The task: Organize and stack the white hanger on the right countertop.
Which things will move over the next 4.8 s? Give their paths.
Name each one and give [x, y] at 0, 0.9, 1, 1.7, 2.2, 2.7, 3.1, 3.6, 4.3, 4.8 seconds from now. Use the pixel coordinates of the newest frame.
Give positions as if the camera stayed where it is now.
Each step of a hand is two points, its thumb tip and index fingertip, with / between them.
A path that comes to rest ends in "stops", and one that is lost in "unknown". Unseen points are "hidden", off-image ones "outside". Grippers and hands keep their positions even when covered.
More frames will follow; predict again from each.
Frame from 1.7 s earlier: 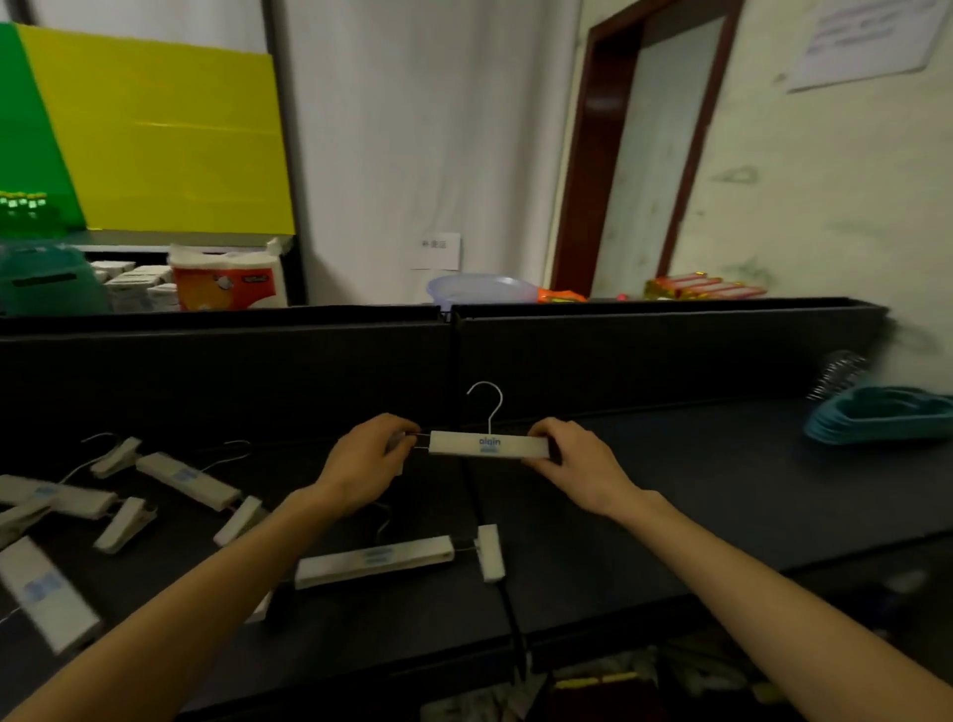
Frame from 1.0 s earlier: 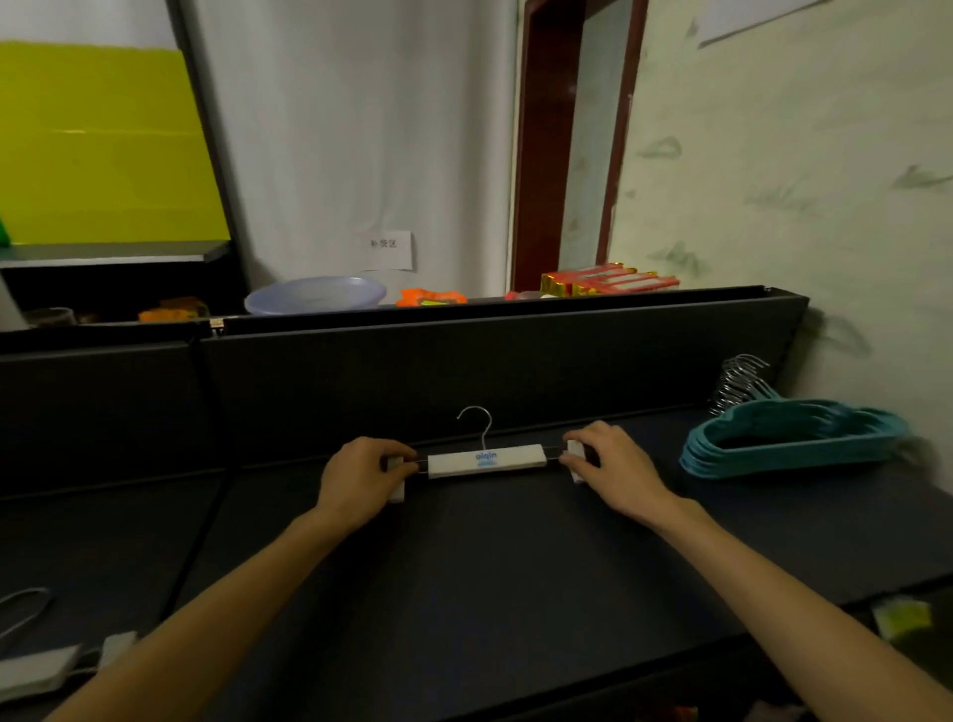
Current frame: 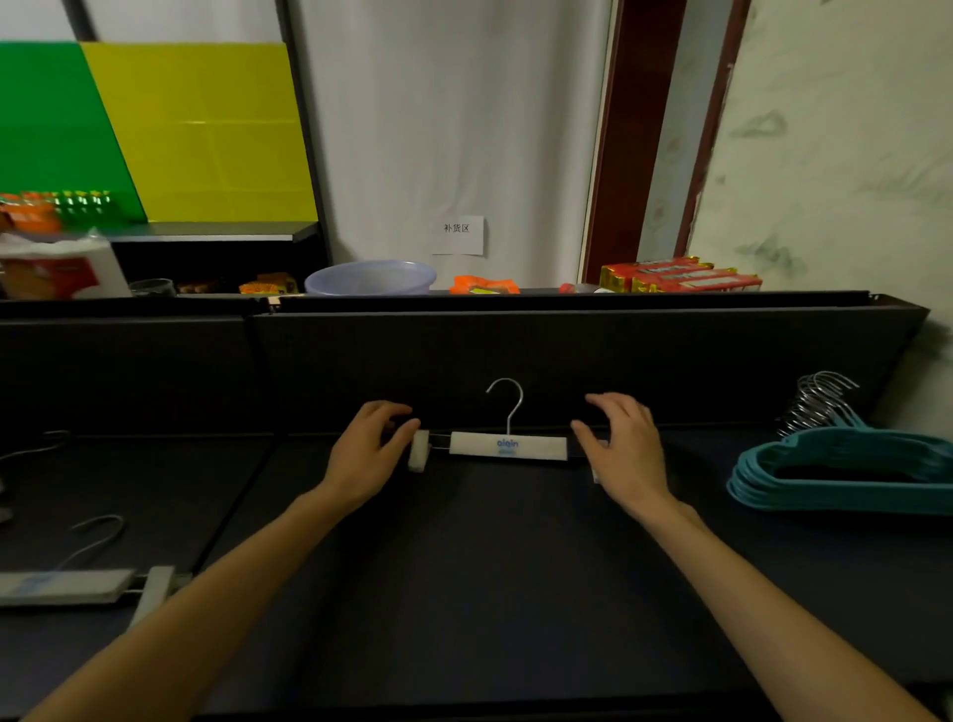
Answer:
white clip hanger: [52, 587] [79, 563] [125, 550] [500, 502] [505, 468] [505, 464] stops
left hand: [413, 425]/[411, 406] outside/[21, 552] [31, 553]/[56, 539] [415, 494]/[415, 477] [428, 461]/[412, 431] [427, 457]/[407, 428] [421, 447]/[395, 419] outside outside outside
right hand: [577, 426]/[589, 397] [152, 575]/[173, 546] [195, 573]/[210, 541] [591, 512]/[596, 492] [589, 466]/[604, 432] [588, 460]/[604, 428] [581, 450]/[610, 417] [168, 500]/[208, 434] outside outside

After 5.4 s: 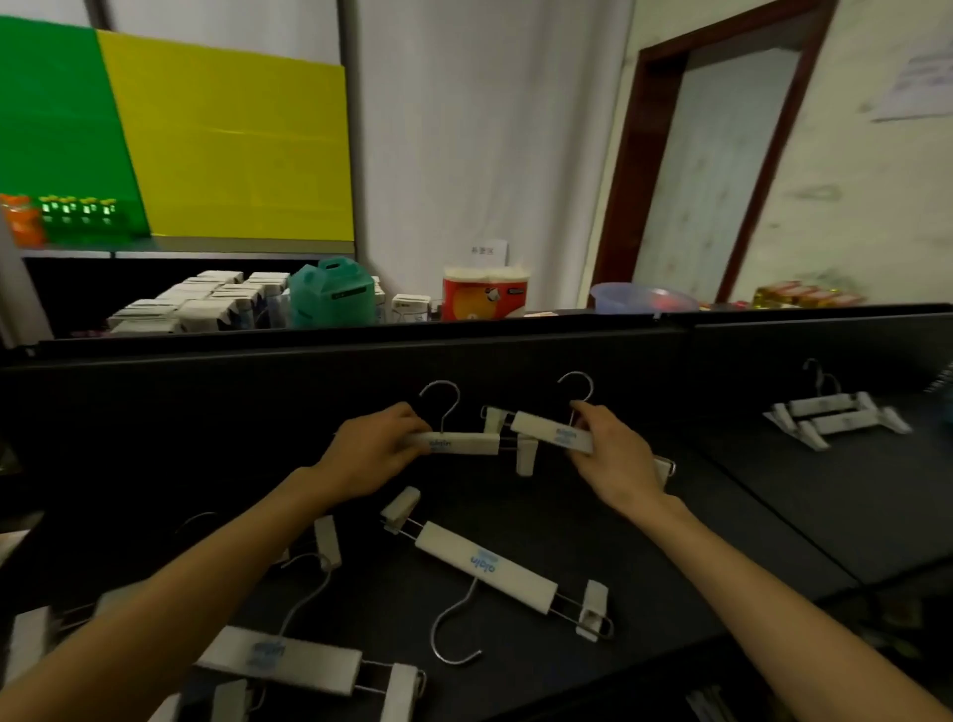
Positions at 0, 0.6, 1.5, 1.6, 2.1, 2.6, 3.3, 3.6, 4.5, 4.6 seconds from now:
white clip hanger: [555, 433] [950, 468] [918, 429] [910, 430] [896, 447] [874, 446] [840, 445] [834, 440] [884, 435] [884, 435]
white clip hanger: [451, 442] [794, 415] [880, 390] [879, 394] [883, 424] [877, 431] [853, 427] [843, 424] outside outside
left hand: [425, 446]/[431, 431] [797, 439]/[776, 425] [879, 415]/[870, 409] [880, 420]/[867, 415] [883, 450]/[875, 451] [871, 451]/[871, 454] [854, 451]/[841, 445] [845, 446]/[830, 443] outside/[921, 441] outside/[931, 442]
right hand: [568, 448]/[573, 403] outside outside/[937, 411] [949, 445]/[930, 411] outside outside/[942, 417] [933, 434]/[913, 422] [929, 429]/[908, 416] outside outside

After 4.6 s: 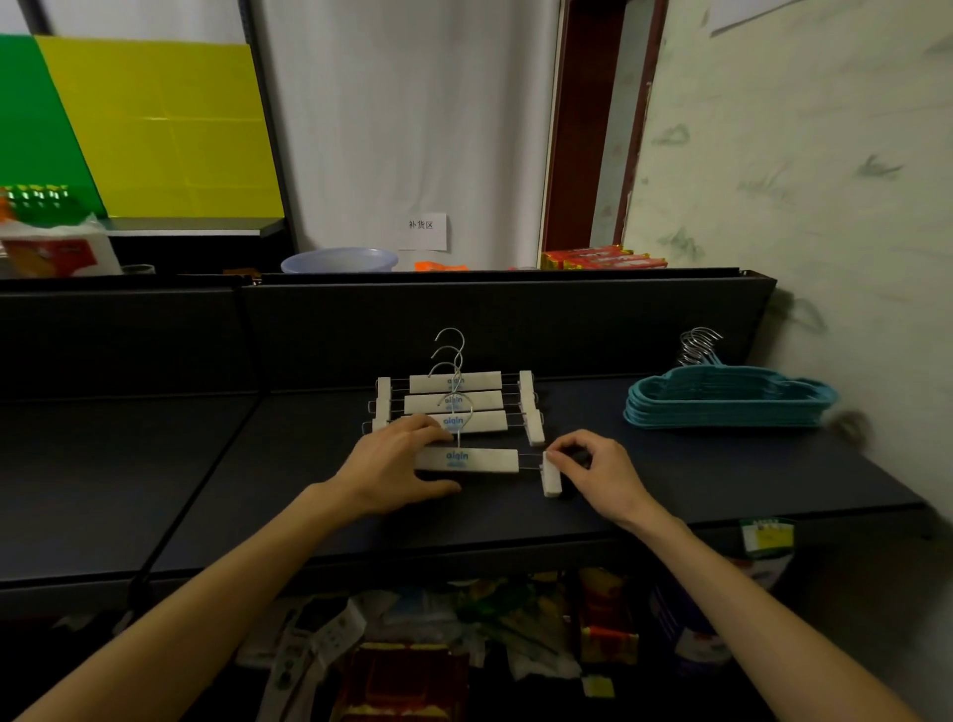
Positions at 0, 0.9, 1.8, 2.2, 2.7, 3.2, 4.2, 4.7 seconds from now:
white clip hanger: [462, 460] [460, 450] [456, 439] stops
white clip hanger: hidden hidden hidden outside outside outside outside [260, 466]
left hand: [456, 477]/[454, 430] [380, 458]/[382, 438] [366, 427]/[362, 408] [81, 474]/[89, 431] outside outside outside [64, 443]/[109, 424]
right hand: [550, 455]/[548, 450] [545, 450]/[539, 430] [534, 421]/[540, 400] [236, 431]/[262, 386] outside outside outside [262, 464]/[285, 467]

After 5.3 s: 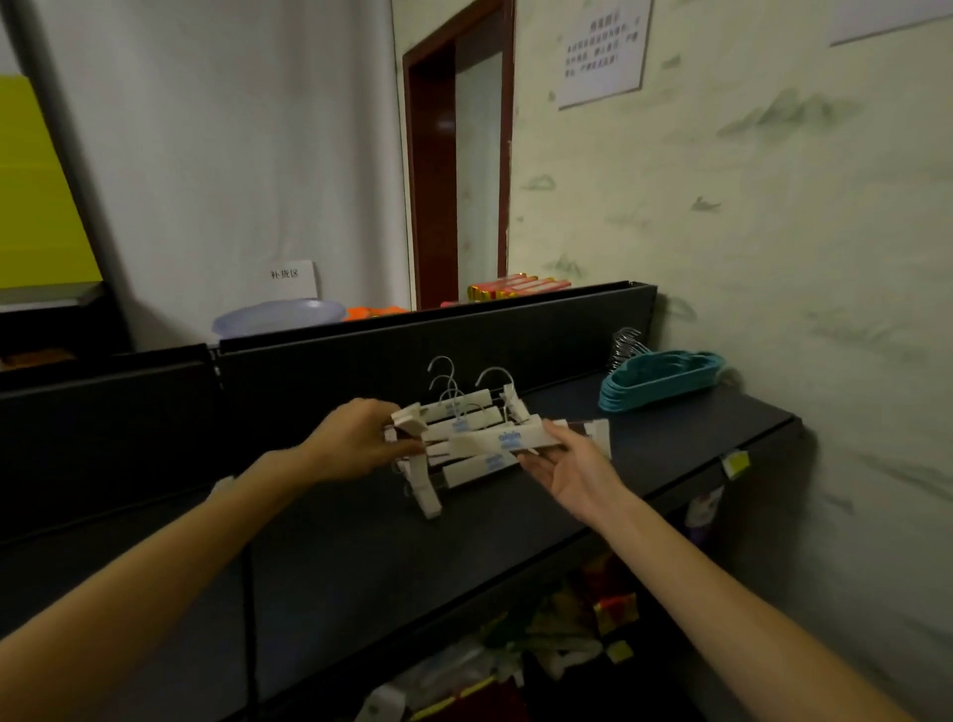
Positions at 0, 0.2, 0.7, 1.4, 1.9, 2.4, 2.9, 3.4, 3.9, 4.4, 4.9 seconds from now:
white clip hanger: [503, 439] [529, 426] [537, 453] [515, 484] stops
white clip hanger: [328, 454] [392, 427] [400, 522] [393, 521] [396, 544] [407, 503] [467, 471] [495, 397] [482, 358] [472, 394] [472, 412]
left hand: [422, 445]/[420, 438] [450, 428]/[448, 425] [464, 449]/[462, 449] [432, 508]/[425, 505] [452, 508]/[445, 505] [491, 459]/[480, 410] [530, 456]/[530, 389] [434, 407]/[406, 388] [411, 376]/[405, 365] [400, 419]/[403, 403] [404, 436]/[405, 423]
right hand: [545, 425]/[531, 427] [576, 415]/[561, 422] [601, 448]/[595, 427] [593, 466]/[583, 446] [586, 461]/[578, 448] [564, 430]/[548, 421] [551, 432]/[533, 425] [565, 391]/[548, 383] [538, 361]/[529, 353] [530, 385]/[524, 379] [528, 402]/[523, 394]

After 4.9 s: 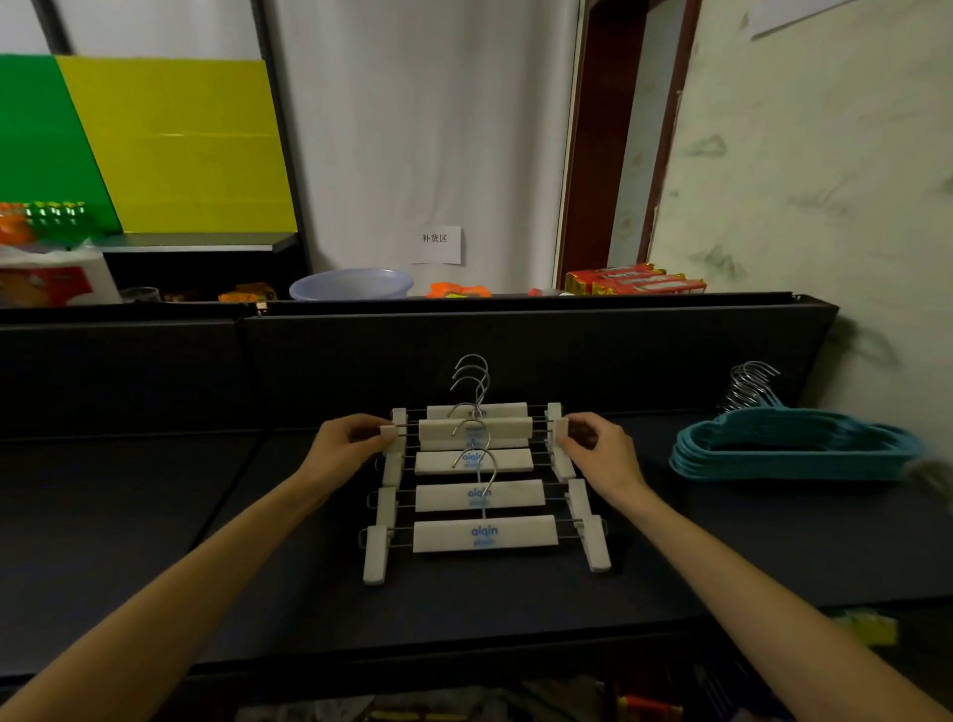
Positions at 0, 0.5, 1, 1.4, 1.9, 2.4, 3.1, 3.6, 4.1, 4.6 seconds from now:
left hand: [390, 438]/[394, 425] [389, 440]/[391, 429] [389, 437]/[392, 430] [388, 426]/[391, 424] [389, 428]/[386, 426] [391, 427]/[391, 433] [352, 440]/[341, 427] outside outside outside
right hand: [559, 433]/[561, 421] [563, 426]/[562, 420] [564, 430]/[562, 425] [564, 428]/[562, 426] [561, 431]/[561, 426] [563, 432]/[563, 429] [546, 400]/[557, 379] [94, 483]/[133, 427] outside outside

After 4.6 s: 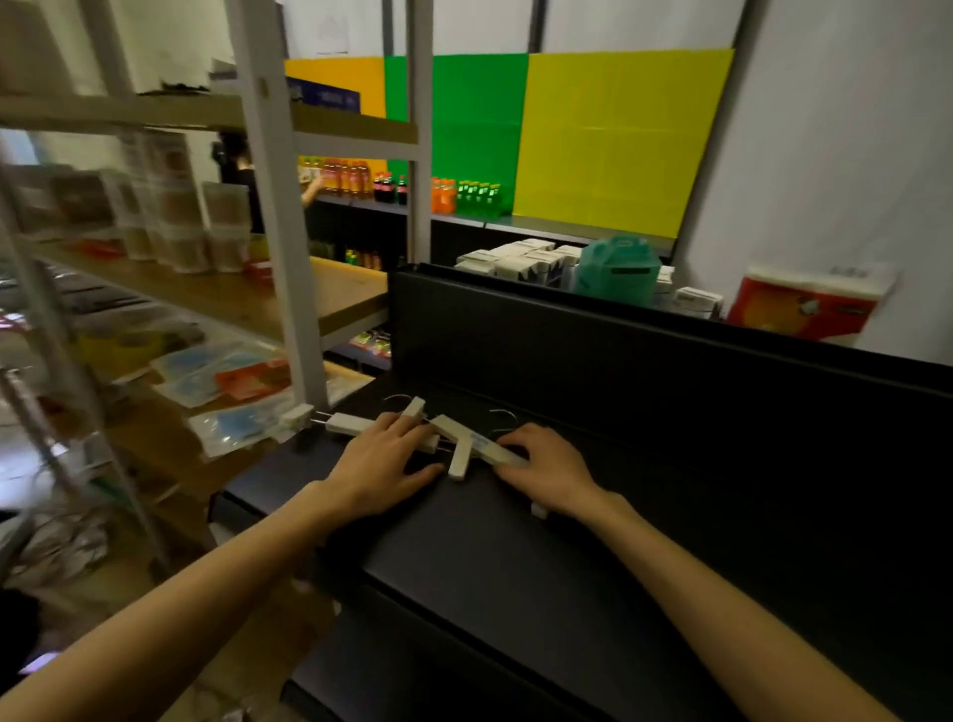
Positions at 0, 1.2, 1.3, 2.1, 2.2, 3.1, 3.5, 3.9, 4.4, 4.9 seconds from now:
white clip hanger: [479, 445] outside outside outside outside outside outside outside stops
white clip hanger: [380, 432] outside outside outside outside outside outside outside outside outside
left hand: [439, 462]/[439, 419] outside outside outside outside outside outside outside unknown
right hand: [495, 462]/[493, 442] outside outside unknown

